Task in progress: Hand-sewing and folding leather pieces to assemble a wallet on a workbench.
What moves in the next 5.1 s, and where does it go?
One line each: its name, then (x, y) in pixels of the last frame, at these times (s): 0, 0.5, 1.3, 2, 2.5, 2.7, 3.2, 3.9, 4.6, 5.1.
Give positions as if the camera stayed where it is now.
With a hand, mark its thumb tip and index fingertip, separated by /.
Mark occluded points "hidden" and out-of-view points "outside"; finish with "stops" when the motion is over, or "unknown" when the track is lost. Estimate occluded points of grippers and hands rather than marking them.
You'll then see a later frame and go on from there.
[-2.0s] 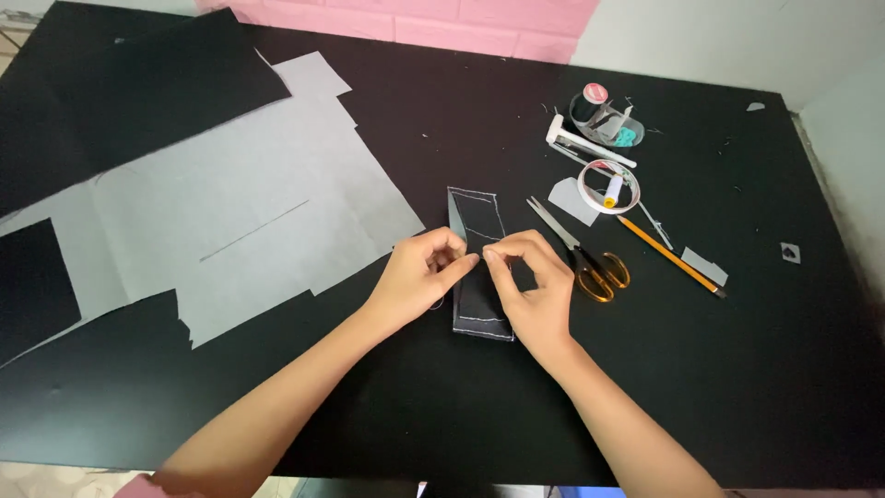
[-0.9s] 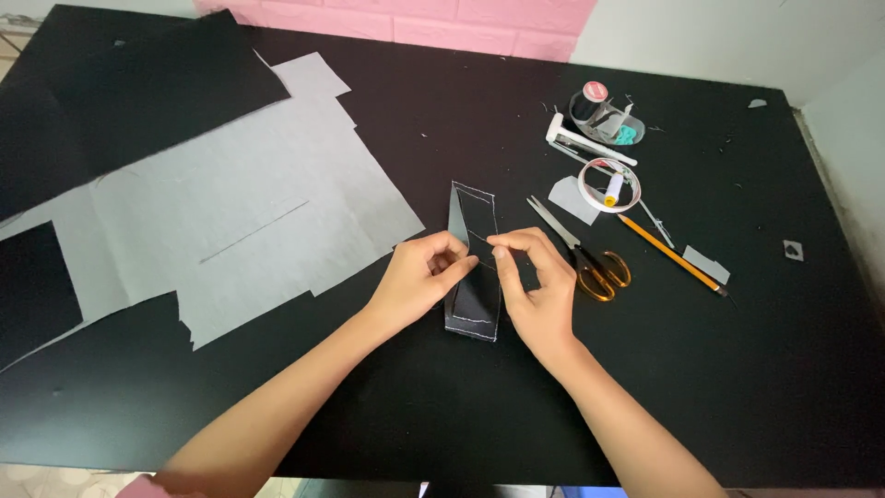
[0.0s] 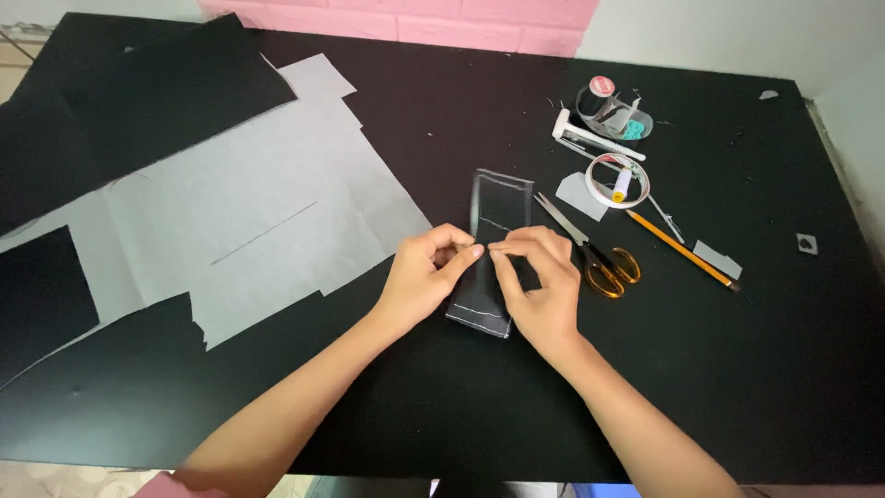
black leather wallet with white stitching: (489, 253) (428, 213) (482, 208) (481, 210) (493, 221) (495, 227) (491, 222) (489, 226) (475, 241) (502, 234)
sewing needle with white thread: (488, 246) (713, 182) (483, 247) (484, 249) (495, 261) (502, 263) (493, 260) (480, 258) (454, 230) (238, 160)
left hand: (475, 251)/(475, 247) (422, 208)/(418, 220) (467, 242)/(466, 237) (471, 245)/(473, 241) (480, 261)/(493, 261) (484, 265)/(501, 264) (474, 256)/(489, 255) (466, 240)/(471, 239) (456, 235)/(456, 239) (255, 142)/(234, 162)
right hand: (502, 249)/(496, 250) (691, 188)/(687, 188) (499, 261)/(487, 252) (498, 260)/(487, 249) (508, 265)/(496, 265) (511, 266)/(498, 268) (499, 260)/(491, 271) (493, 262)/(484, 273) (502, 234)/(491, 240) (530, 234)/(529, 240)

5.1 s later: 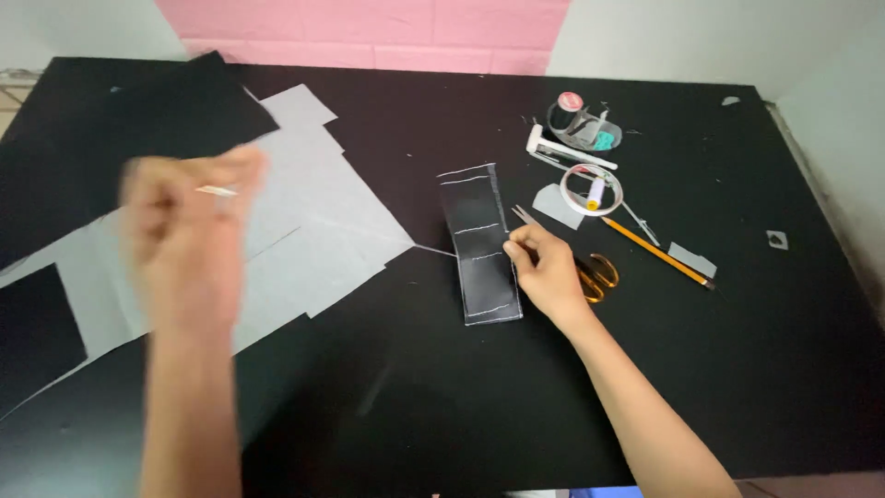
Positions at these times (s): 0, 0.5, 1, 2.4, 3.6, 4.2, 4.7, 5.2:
black leather wallet with white stitching: (481, 245) (465, 267) (471, 276) (469, 263) (482, 269) (482, 268) (462, 247) (491, 251)
sewing needle with white thread: (216, 191) (406, 241) (514, 234) (471, 319) (482, 298) (492, 307) (467, 281) (438, 244)
left hand: (231, 172)/(212, 192) (400, 283)/(401, 290) (435, 268)/(484, 235) (451, 266)/(462, 258) (464, 287)/(467, 282) (463, 306)/(484, 298) (451, 279)/(460, 266) (466, 285)/(481, 275)
right hand: (508, 244)/(508, 250) (491, 251)/(484, 243) (520, 237)/(509, 232) (481, 317)/(478, 323) (495, 297)/(489, 296) (508, 297)/(498, 299) (478, 281)/(468, 286) (497, 278)/(486, 279)

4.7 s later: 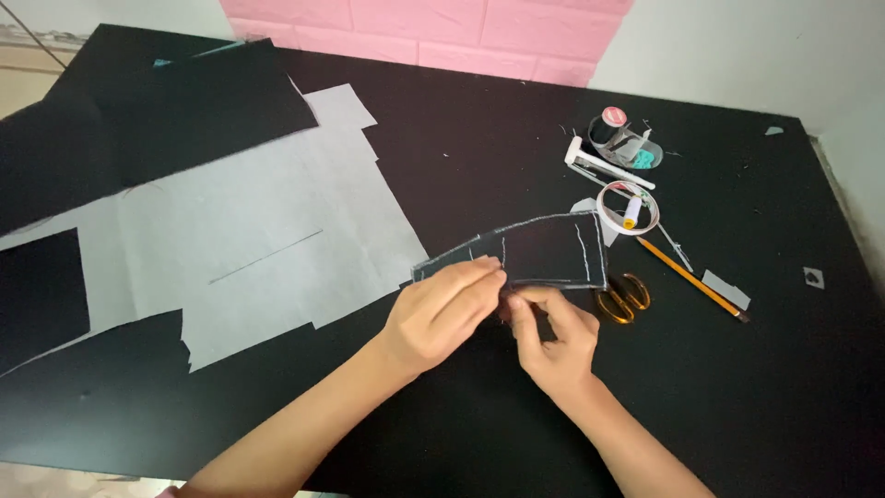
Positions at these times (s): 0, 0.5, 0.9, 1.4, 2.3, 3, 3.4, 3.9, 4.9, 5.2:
black leather wallet with white stitching: (513, 257) (535, 264) (468, 245) (484, 300) (455, 233) (484, 259) (495, 296) (395, 180) (486, 269) (488, 270)
sewing needle with white thread: (505, 292) (481, 252) (460, 215) (495, 286) (645, 219) (502, 272) (492, 279) (467, 369) (589, 241) (493, 276)
left hand: (498, 289)/(509, 277) (509, 297)/(526, 288) (416, 228)/(453, 233) (490, 277)/(480, 288) (440, 238)/(443, 237) (466, 263)/(459, 222) (480, 293)/(477, 268) (398, 209)/(389, 202) (471, 265)/(469, 249) (480, 270)/(485, 257)
right hand: (516, 292)/(506, 297) (535, 291)/(524, 291) (603, 266)/(597, 248) (502, 284)/(500, 287) (640, 228)/(629, 225) (509, 287)/(499, 276) (500, 287)/(495, 281) (472, 364)/(471, 373) (604, 247)/(592, 244) (507, 287)/(497, 283)

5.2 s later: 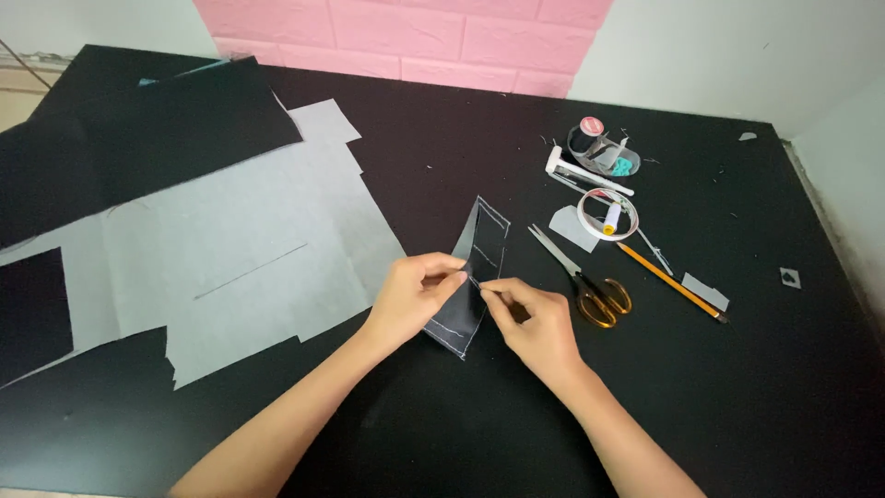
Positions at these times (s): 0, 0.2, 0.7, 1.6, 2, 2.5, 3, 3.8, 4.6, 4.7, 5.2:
black leather wallet with white stitching: (472, 277) (482, 270) (486, 265) (484, 268) (489, 274) (487, 275) (464, 266) (465, 281) (464, 289) (467, 294) (457, 280)
sewing needle with white thread: (476, 282) (478, 281) (481, 281) (484, 283) (496, 293) (502, 285) (481, 283) (488, 289) (479, 290) (482, 292) (453, 256)
left hand: (463, 277)/(469, 265) (465, 277)/(475, 265) (466, 278)/(478, 266) (468, 281)/(483, 282) (477, 297)/(496, 293) (478, 284)/(488, 262) (477, 277)/(477, 265) (487, 292)/(484, 280) (478, 274)/(475, 272) (485, 279)/(481, 276) (466, 258)/(461, 269)
right hand: (491, 293)/(480, 289) (490, 294)/(481, 288) (494, 292)/(484, 288) (493, 289)/(492, 299) (506, 292)/(502, 307) (510, 283)/(509, 300) (495, 292)/(480, 282) (496, 291)/(491, 291) (489, 294)/(488, 298) (491, 295)/(489, 301) (529, 264)/(512, 262)

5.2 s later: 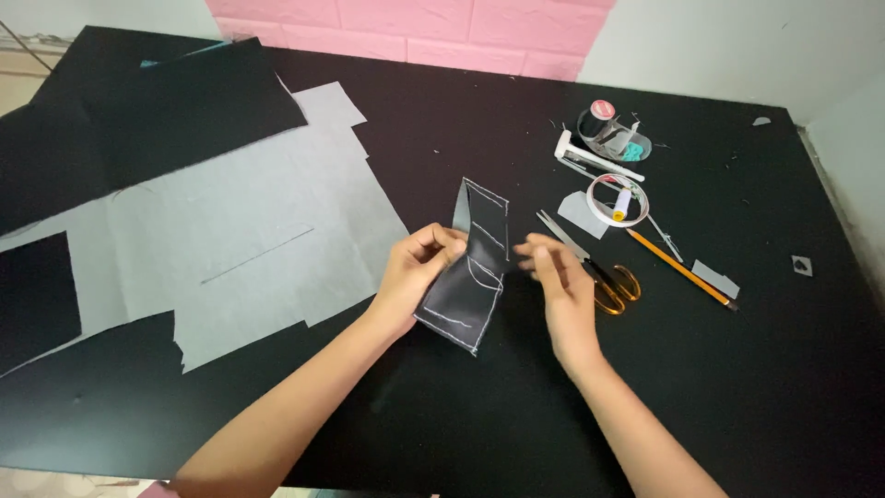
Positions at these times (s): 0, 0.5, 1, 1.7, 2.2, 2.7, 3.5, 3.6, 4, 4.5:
black leather wallet with white stitching: (466, 267) (506, 274) (486, 290) (484, 293) (508, 276) (495, 261) (509, 251) (515, 253) (519, 267) (529, 279)
sewing needle with white thread: (462, 242) (307, 160) (333, 228) (546, 253) (795, 206) (753, 211) (502, 280) (504, 276) (512, 299) hidden
left hand: (475, 244)/(470, 255) (329, 177)/(317, 180) (315, 245)/(315, 254) (438, 290)/(500, 284) (491, 307)/(491, 275) (484, 265)/(496, 263) (483, 259)/(495, 247) (492, 271)/(503, 259) (499, 293)/(512, 286) (497, 306)/(506, 302)
right hand: (539, 250)/(522, 249) (525, 261)/(523, 274) (502, 280)/(513, 278) (554, 258)/(536, 252) (778, 213)/(759, 211) (739, 222)/(741, 220) (508, 285)/(503, 275) (512, 287)/(507, 275) (523, 301)/(517, 296) (527, 318)/(529, 325)

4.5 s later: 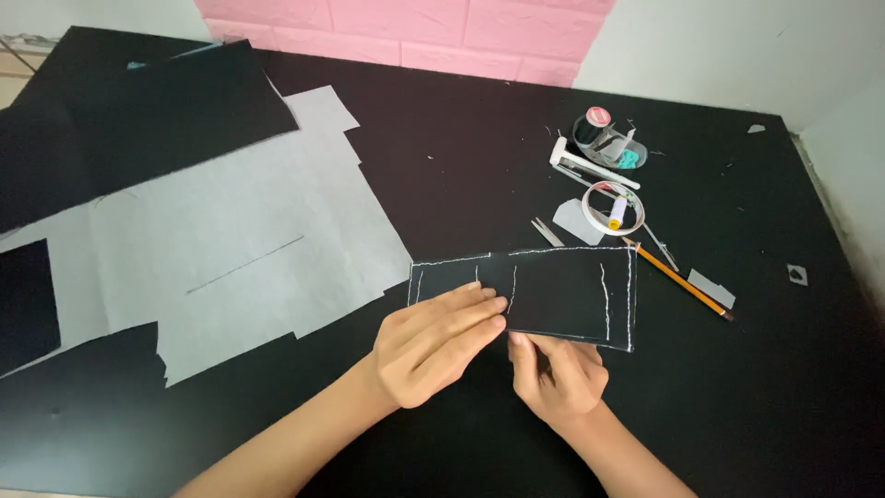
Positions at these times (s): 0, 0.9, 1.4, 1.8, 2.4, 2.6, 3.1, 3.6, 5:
black leather wallet with white stitching: (523, 293) (529, 307) (521, 285) (523, 280) (456, 285) (468, 316) (447, 273) (451, 253) (479, 249)
sewing needle with white thread: hidden hidden (503, 319) (493, 300) (489, 300) (487, 301) (661, 238) (671, 230) (487, 280)
left hand: (490, 320)/(499, 317) (510, 342)/(501, 343) (494, 318)/(495, 316) (497, 319)/(498, 312) (446, 263)/(450, 278) (469, 283)/(479, 308) (445, 262)/(441, 276) (433, 252)/(433, 261) (471, 287)/(478, 265)
right hand: (521, 330)/(523, 337) (543, 335)/(543, 377) (520, 323)/(514, 333) (519, 321)/(514, 329) (549, 271)/(539, 267) (497, 302)/(492, 306) (675, 242)/(666, 248) (655, 235)/(646, 244) (501, 293)/(493, 284)

